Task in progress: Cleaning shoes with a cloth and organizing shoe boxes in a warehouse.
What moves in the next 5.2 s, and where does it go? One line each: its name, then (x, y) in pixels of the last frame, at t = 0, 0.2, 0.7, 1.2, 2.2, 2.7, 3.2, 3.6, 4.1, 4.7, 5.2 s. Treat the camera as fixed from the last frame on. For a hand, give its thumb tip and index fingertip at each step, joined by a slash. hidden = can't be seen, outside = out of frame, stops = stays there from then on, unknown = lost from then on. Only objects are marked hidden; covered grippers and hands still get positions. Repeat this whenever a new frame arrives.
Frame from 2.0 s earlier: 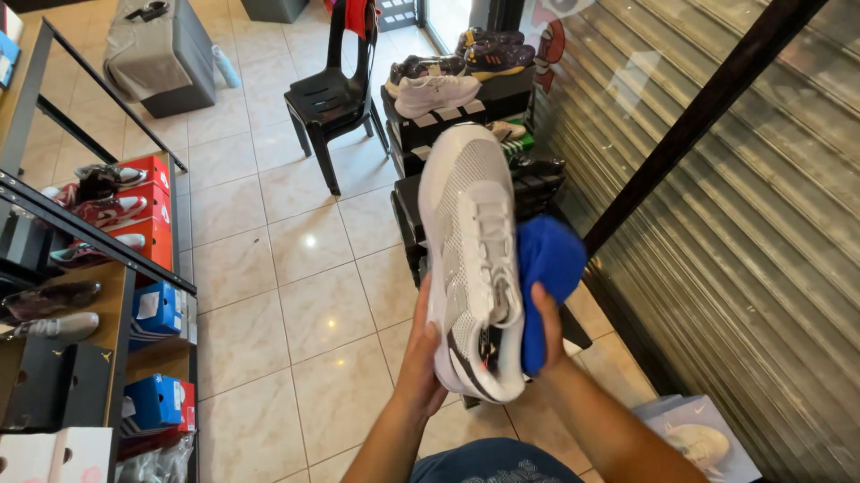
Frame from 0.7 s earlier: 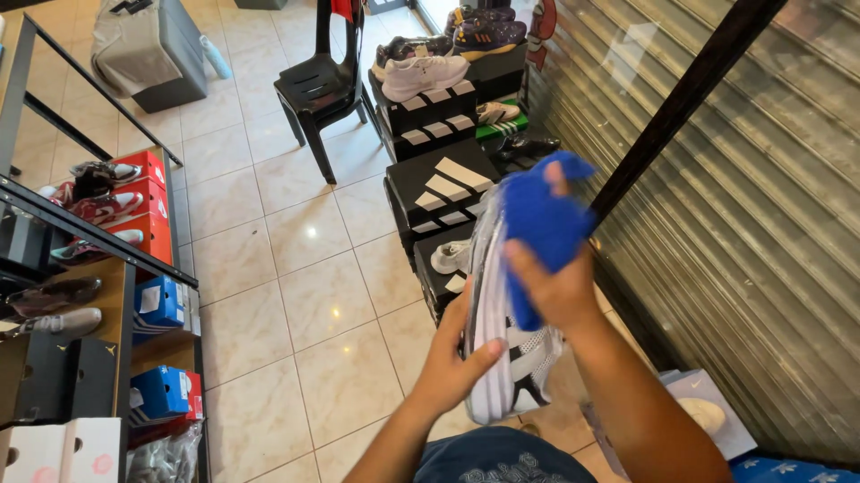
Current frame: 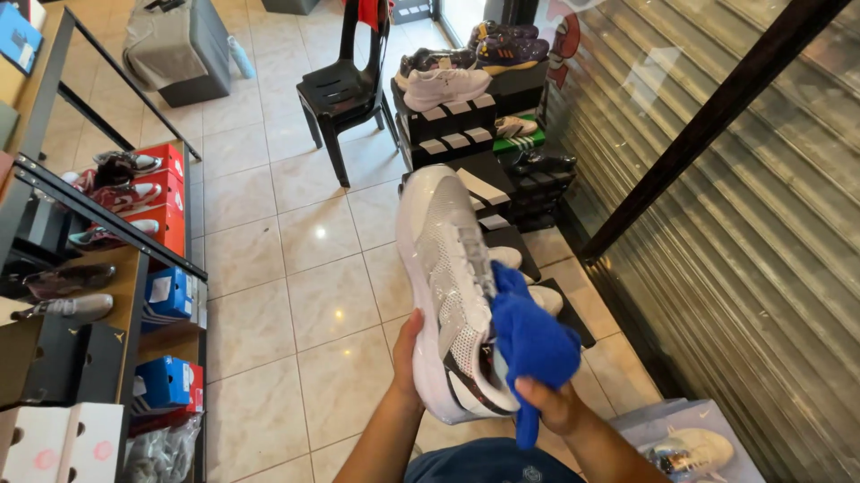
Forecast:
white mesh sneaker with black heel trim: (453, 295) (470, 285) (517, 277) (463, 352) (443, 396) (471, 299) (523, 288) (465, 225) (470, 216) (467, 184) (467, 184)
white sneaker with a tag: (543, 299) (543, 299) (543, 299) (543, 299) (543, 299) (543, 299) (543, 299) (543, 299) (543, 299) (567, 337) (552, 345)
blue cloth: (533, 342) (509, 378) (597, 314) (545, 385) (469, 314) (458, 378) (578, 288) (503, 266) (468, 268) (574, 414) (555, 396)
left hand: (420, 313)/(455, 301) (435, 317)/(475, 313) (445, 313)/(463, 258) (458, 301)/(494, 312) (420, 311)/(451, 326) (442, 279)/(469, 294) (507, 279)/(497, 246) (464, 240)/(460, 215) (459, 229)/(472, 204) (536, 377)/(541, 349) (535, 385)/(512, 342)
right hand: (520, 383)/(511, 333) outside/(478, 424) (584, 324)/(564, 290) (525, 427)/(539, 355) (453, 340)/(467, 278) (434, 442)/(429, 395) (544, 281)/(544, 289) (495, 242)/(505, 269) (464, 245)/(472, 271) (586, 393)/(579, 416) (562, 372)/(553, 391)

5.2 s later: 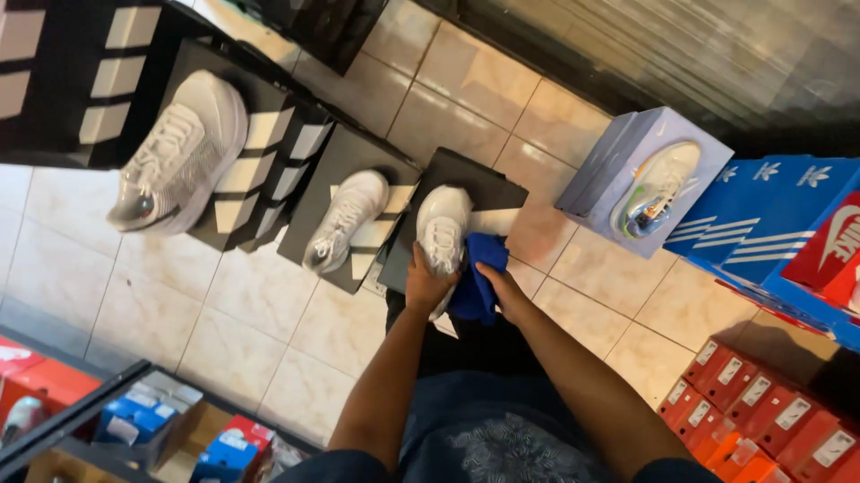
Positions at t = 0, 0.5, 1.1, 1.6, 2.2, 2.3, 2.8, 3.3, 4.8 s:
white sneaker with a tag: (442, 239) (456, 278) (274, 329) (154, 403) (146, 422) (136, 454) (59, 389) (1, 371) (98, 322)
blue cloth: (480, 275) (528, 264) (397, 304) (260, 354) (115, 331) (151, 335) (175, 310) (208, 376) (148, 400)
left hand: (459, 274)/(415, 244) (404, 277)/(422, 252) (245, 334)/(268, 285) (171, 367)/(208, 316) (185, 365)/(177, 309) (183, 360)/(180, 319) (118, 355)/(119, 299) (60, 350)/(80, 296) (158, 343)/(180, 306)
right hand: (468, 259)/(480, 260) (507, 264)/(495, 253) (381, 324)/(378, 303) (259, 414)/(251, 354) (109, 366)/(114, 291) (193, 412)/(143, 373) (158, 339)/(171, 284) (204, 409)/(179, 373) (165, 463)/(138, 434)

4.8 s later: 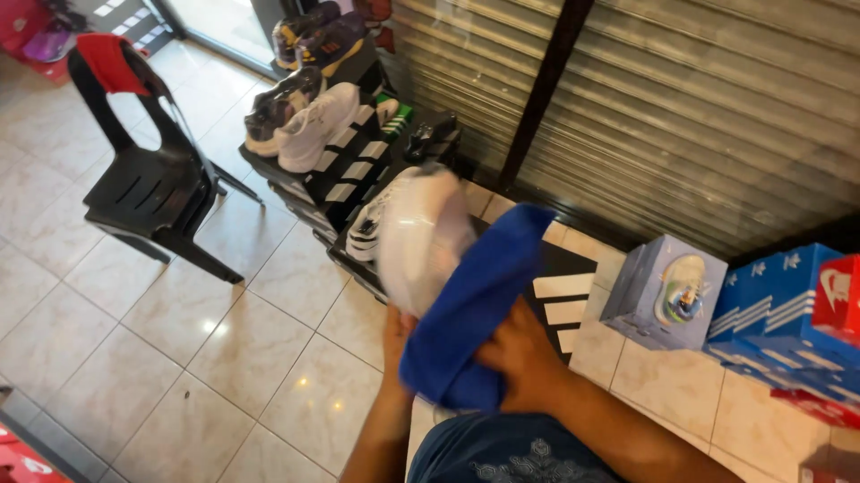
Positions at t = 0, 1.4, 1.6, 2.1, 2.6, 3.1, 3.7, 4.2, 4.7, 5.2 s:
white sneaker with a tag: (427, 255) (631, 273) (562, 247) (533, 243) (469, 237) (443, 235) (433, 227) (419, 217) (419, 217) hidden
blue cloth: (473, 311) (672, 189) (601, 276) (562, 267) (512, 281) (472, 269) (536, 297) (600, 274) (575, 306) (555, 335)
black Adidas shoe box: (558, 298) (558, 298) (558, 298) (558, 298) (558, 298) (558, 298) (558, 298) (558, 298) (564, 310) (587, 325)
left hand: (410, 311)/(413, 293) (654, 315)/(621, 266) (590, 304)/(570, 261) (558, 281)/(515, 247) (465, 280)/(457, 234) (442, 273)/(433, 237) (458, 262)/(441, 224) (515, 375)/(502, 385) (528, 355)/(504, 359) (549, 393)/(547, 387)
right hand: (463, 386)/(455, 346) (632, 248)/(600, 239) (619, 318)/(605, 311) (564, 306)/(560, 273) (511, 277)/(515, 272) (463, 251)/(475, 264) (537, 282)/(549, 290) (595, 329)/(583, 287) (591, 292)/(601, 266) (557, 363)/(531, 345)

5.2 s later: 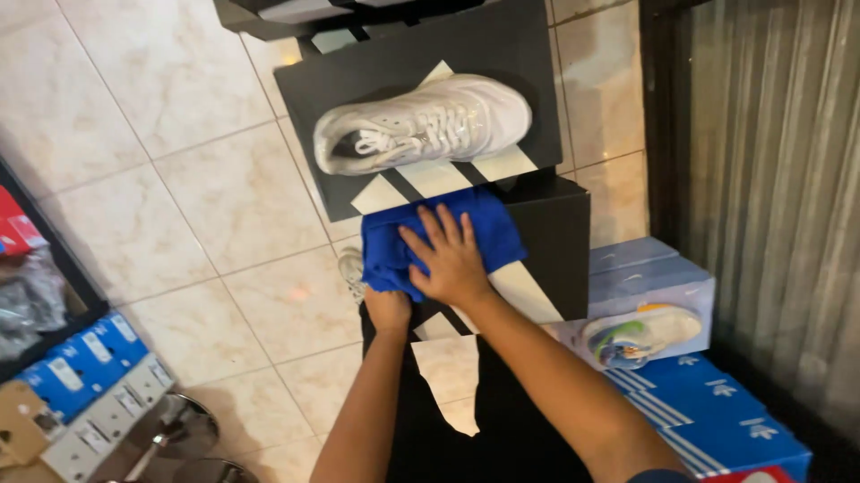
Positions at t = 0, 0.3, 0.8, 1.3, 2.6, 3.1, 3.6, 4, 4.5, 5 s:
blue cloth: (441, 241) (536, 210) (589, 194) (489, 255) (551, 179) (572, 296) (545, 308) (355, 414) (362, 347) (378, 283)
black Adidas shoe box: (490, 262) (468, 271) (462, 275) (472, 254) (495, 262) (501, 256) (481, 253) (466, 281) (466, 281) (494, 284)
left hand: (393, 278)/(397, 271) (383, 269)/(374, 252) (375, 272)/(368, 252) (380, 253)/(376, 234) (400, 250)/(378, 237) (403, 247)/(382, 235) (396, 244)/(370, 227) (353, 297)/(343, 265) (363, 350)/(339, 333) (383, 288)/(376, 262)
right hand: (413, 269)/(400, 229) (479, 196)/(514, 208) (519, 191)/(538, 185) (490, 297)/(494, 268) (552, 179)/(581, 154) (574, 299)/(552, 278) (508, 286)/(498, 269) (380, 395)/(373, 373) (485, 327)/(505, 304) (543, 270)/(624, 226)

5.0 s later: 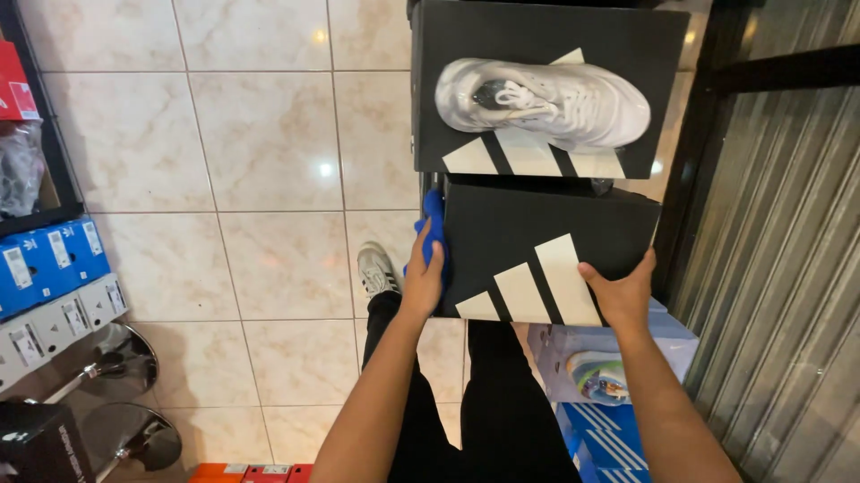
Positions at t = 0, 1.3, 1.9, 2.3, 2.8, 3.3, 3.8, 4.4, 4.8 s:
blue cloth: (431, 235) (537, 225) (465, 158) (482, 121) (522, 127) (470, 156) (459, 134) (592, 417) (623, 321)
black Adidas shoe box: (548, 255) (570, 218) (545, 200) (541, 194) (544, 195) (548, 190) (552, 188) (566, 244) (572, 236)
left hand: (438, 239)/(431, 218) (547, 268)/(553, 204) (436, 71)/(434, 35) (418, 77)/(435, 60) (429, 82)/(437, 67) (429, 80)/(432, 68) (436, 81)/(439, 65) (438, 270)/(437, 290) (458, 230)/(448, 218)
right hand: (577, 262)/(649, 242) (532, 252)/(562, 220) (422, 195)/(429, 174) (425, 161)/(463, 120) (482, 153)/(517, 117) (444, 183)/(454, 158) (445, 158)/(442, 148) (584, 370)/(569, 373) (617, 282)/(616, 261)

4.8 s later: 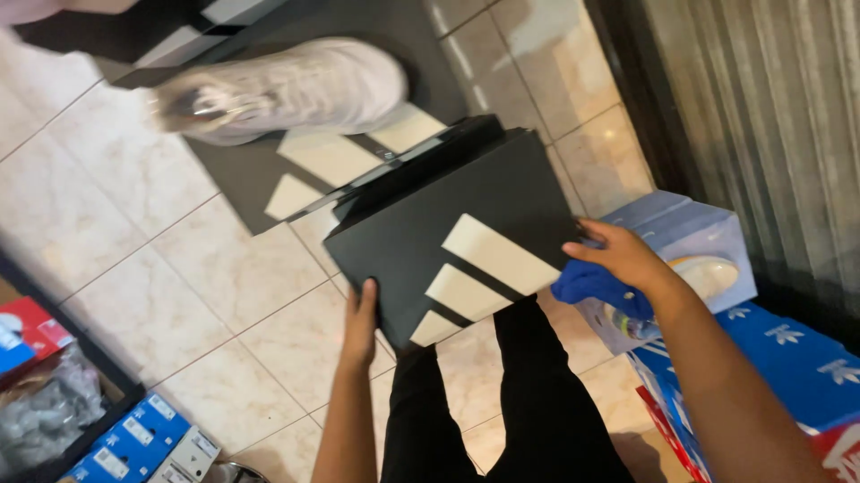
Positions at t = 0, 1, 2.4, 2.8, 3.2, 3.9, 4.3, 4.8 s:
blue cloth: (601, 286) (795, 196) (671, 101) (668, 97) (666, 97) (669, 142) (503, 206) (439, 224)
black Adidas shoe box: (454, 244) (683, 149) (615, 56) (606, 64) (586, 68) (627, 181) stops
left hand: (370, 281)/(370, 268) (572, 197)/(548, 183) (542, 139)/(530, 142) (536, 152)/(526, 154) (546, 140)/(516, 153) (579, 225)/(576, 225) (383, 264)/(351, 263) (378, 253)/(359, 251)
right hand: (568, 248)/(567, 220) (766, 161)/(782, 124) (684, 58)/(716, 46) (688, 56)/(694, 44) (657, 60)/(686, 10) (662, 84)/(646, 86) (515, 197)/(525, 154) (461, 217)/(478, 171)

